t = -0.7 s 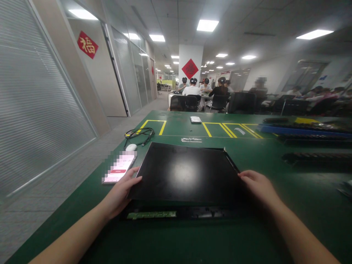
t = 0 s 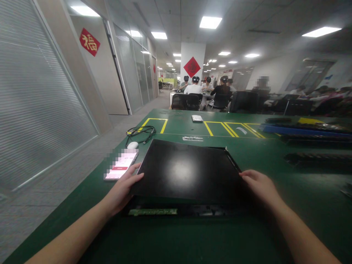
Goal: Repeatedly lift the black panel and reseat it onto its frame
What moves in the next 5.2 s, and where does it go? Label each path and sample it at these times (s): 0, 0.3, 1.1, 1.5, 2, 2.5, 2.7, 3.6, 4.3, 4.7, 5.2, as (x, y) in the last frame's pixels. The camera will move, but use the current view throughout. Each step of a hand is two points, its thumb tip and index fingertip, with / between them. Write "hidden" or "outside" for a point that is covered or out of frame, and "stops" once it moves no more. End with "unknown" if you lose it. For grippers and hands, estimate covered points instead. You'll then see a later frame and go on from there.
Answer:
left hand: (148, 173)/(147, 163) (147, 173)/(149, 162) (148, 182)/(149, 175) (148, 184)/(147, 174) (147, 183)/(147, 175) (146, 183)/(146, 174) (146, 183)/(145, 174) (148, 183)/(146, 175) (143, 200)/(153, 183) (141, 203)/(153, 184) (141, 203)/(153, 189)

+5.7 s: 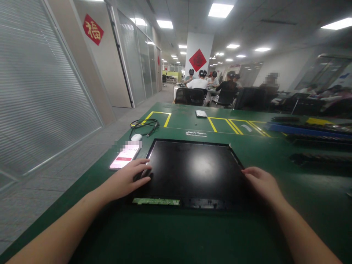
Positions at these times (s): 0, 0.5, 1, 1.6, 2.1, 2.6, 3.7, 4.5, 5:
left hand: (149, 179)/(153, 170) (144, 172)/(146, 174) (140, 174)/(147, 173) (141, 175)/(147, 173) (143, 172)/(149, 165) (143, 172)/(149, 163) (144, 165)/(142, 158) (148, 166)/(150, 159) (148, 166)/(151, 161)

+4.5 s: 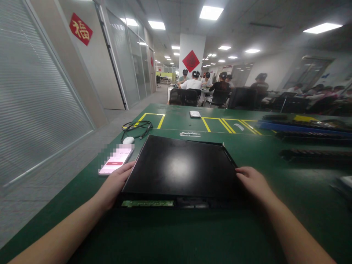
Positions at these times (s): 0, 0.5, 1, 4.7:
left hand: (140, 170)/(142, 162) (139, 169)/(144, 165) (144, 171)/(144, 166) (150, 218)/(161, 185)

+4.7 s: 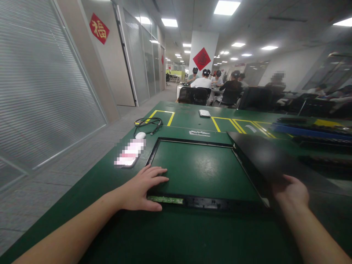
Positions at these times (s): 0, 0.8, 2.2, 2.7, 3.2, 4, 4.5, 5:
thin black rectangular panel: hidden (270, 159) (270, 159) (266, 155) (261, 150) (217, 151) (198, 160) (186, 155)
left hand: (161, 210)/(170, 180) (161, 209)/(170, 180) (160, 208)/(170, 180) (159, 209)/(170, 180) (159, 184)/(166, 169) (134, 151)/(155, 153) (144, 158)/(149, 149) (140, 156)/(143, 147)

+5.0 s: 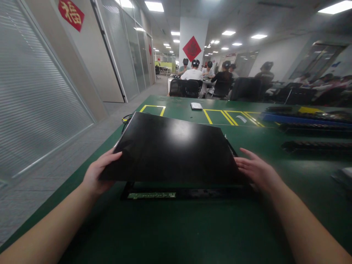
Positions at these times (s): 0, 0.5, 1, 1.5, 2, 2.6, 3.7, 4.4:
thin black rectangular panel: (177, 149) (182, 154) (184, 156) (186, 157) (186, 156) (186, 155) (187, 157) (185, 158)
left hand: (126, 154)/(130, 144) (139, 158)/(143, 149) (142, 161)/(146, 153) (146, 162)/(149, 159) (142, 155)/(143, 151) (142, 161)/(146, 148) (145, 162)/(148, 150) (144, 162)/(146, 151)
right hand: (243, 160)/(240, 149) (239, 160)/(242, 150) (243, 158)/(244, 150) (243, 158)/(244, 152) (241, 159)/(241, 154) (241, 160)/(240, 155) (239, 163)/(237, 161) (239, 162)/(237, 163)

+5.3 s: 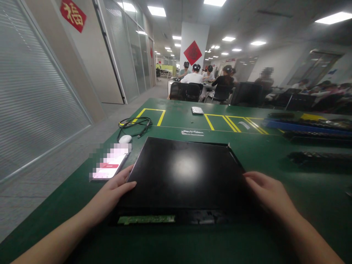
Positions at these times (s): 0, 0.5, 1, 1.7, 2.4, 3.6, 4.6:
left hand: (139, 179)/(142, 163) (140, 181)/(141, 164) (138, 178)/(140, 164) (142, 178)/(143, 163) (139, 176)/(140, 162) (140, 182)/(141, 170) (139, 197)/(143, 174)

